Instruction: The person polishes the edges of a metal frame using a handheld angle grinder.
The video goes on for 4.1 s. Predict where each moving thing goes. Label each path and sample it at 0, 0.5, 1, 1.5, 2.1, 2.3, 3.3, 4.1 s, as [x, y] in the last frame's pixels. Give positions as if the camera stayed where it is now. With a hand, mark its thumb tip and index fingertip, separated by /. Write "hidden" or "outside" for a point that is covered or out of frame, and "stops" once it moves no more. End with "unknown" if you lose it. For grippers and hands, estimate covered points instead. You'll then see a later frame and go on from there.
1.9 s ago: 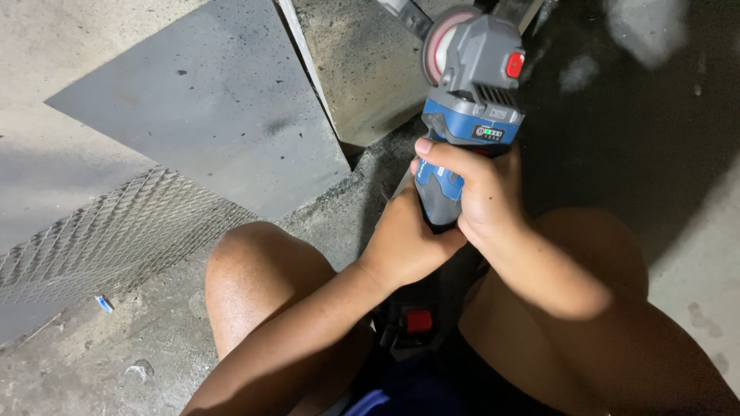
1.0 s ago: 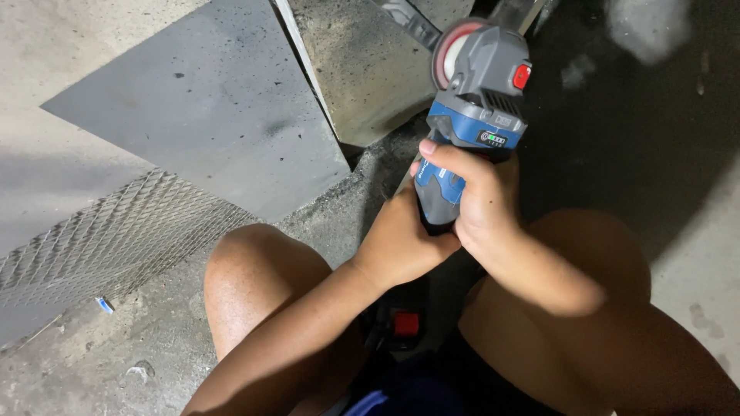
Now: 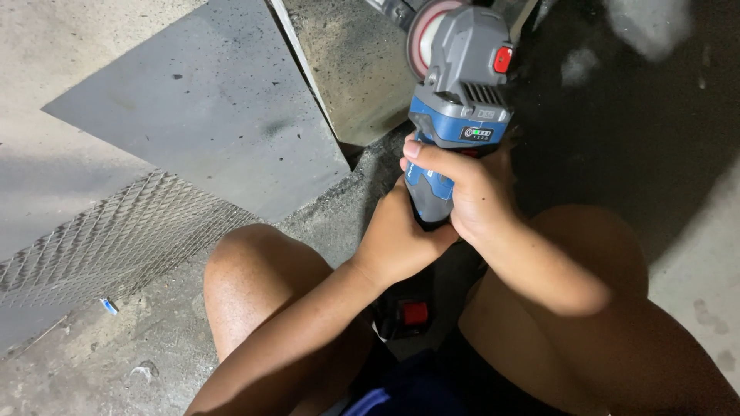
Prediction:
right hand: [397, 153]/[420, 131] [408, 149]/[435, 133] [409, 146]/[434, 126] [403, 146]/[433, 123] [407, 145]/[427, 128] [413, 147]/[431, 136] [399, 153]/[420, 138] [406, 150]/[429, 135]

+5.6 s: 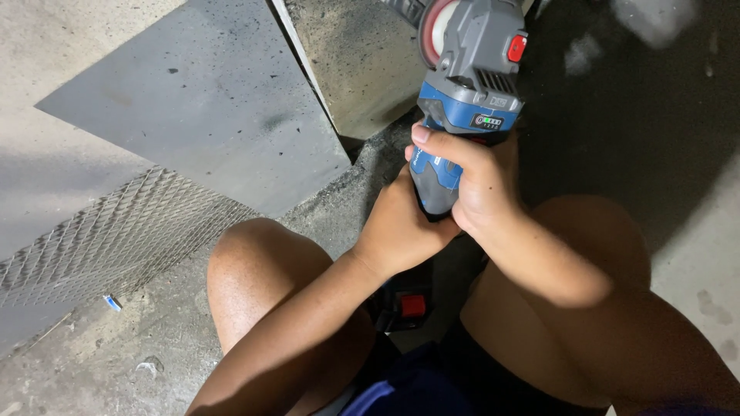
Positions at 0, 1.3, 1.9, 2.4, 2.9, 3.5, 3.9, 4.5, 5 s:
blue and gray cordless angle grinder: [466, 113] [473, 107] [474, 104] [475, 106] [460, 102] [459, 98] [450, 94] [442, 100] [461, 108]
left hand: [466, 219]/[435, 183] [468, 215]/[441, 182] [468, 212]/[440, 177] [461, 218]/[436, 182] [459, 211]/[432, 172] [472, 212]/[437, 171] [464, 202]/[429, 162] [468, 200]/[432, 165] [474, 212]/[438, 179]
right hand: [405, 139]/[425, 121] [414, 129]/[440, 107] [419, 124]/[442, 103] [424, 128]/[437, 119] [394, 129]/[415, 109] [390, 124]/[420, 106] [378, 124]/[408, 99] [373, 134]/[403, 117] [393, 136]/[419, 119]

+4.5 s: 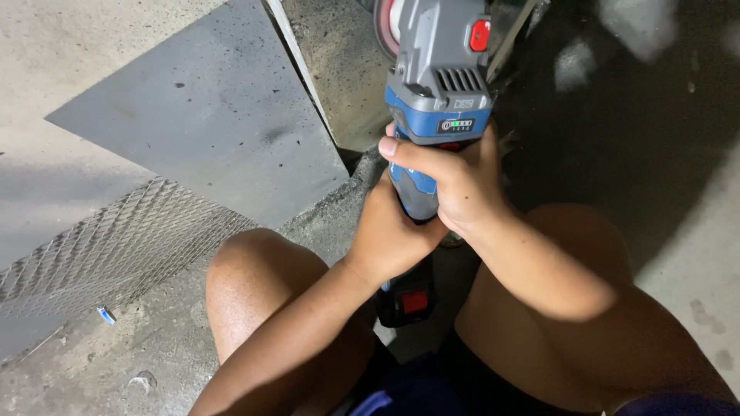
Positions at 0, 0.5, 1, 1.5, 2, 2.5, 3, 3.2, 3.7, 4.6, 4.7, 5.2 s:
blue and gray cordless angle grinder: [437, 118] [456, 125] [444, 121] [438, 121] [438, 110] [444, 118] [449, 113] [442, 108] [458, 120] [462, 127] [464, 126] [454, 124]
left hand: [464, 212]/[429, 178] [469, 224]/[435, 191] [463, 218]/[428, 184] [461, 212]/[428, 181] [459, 213]/[423, 175] [464, 219]/[427, 186] [470, 222]/[433, 187] [469, 213]/[432, 177] [467, 229]/[435, 197] [453, 237]/[426, 187] stops
right hand: [372, 149]/[400, 133] [391, 152]/[416, 135] [376, 149]/[402, 128] [372, 152]/[396, 133] [365, 140]/[393, 121] [377, 153]/[400, 131] [383, 147]/[408, 130] [373, 141]/[402, 120] [398, 148]/[427, 127] [405, 130]/[472, 105] [405, 126]/[473, 105] [388, 130]/[430, 115]

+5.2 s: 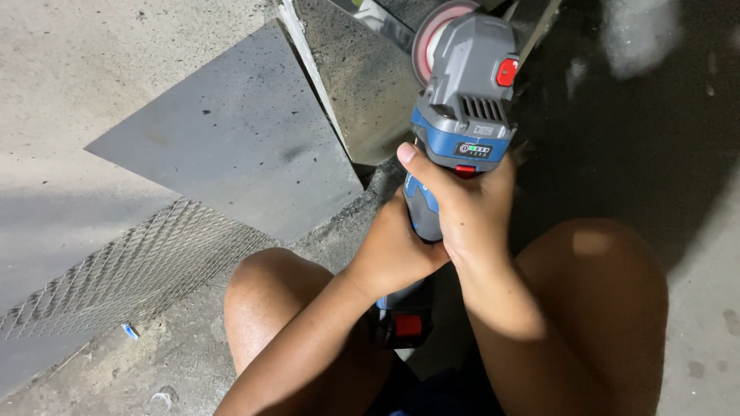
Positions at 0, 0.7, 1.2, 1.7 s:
right hand: [393, 150]/[435, 134] [394, 164]/[428, 134] [398, 150]/[418, 144] [397, 152]/[424, 138]

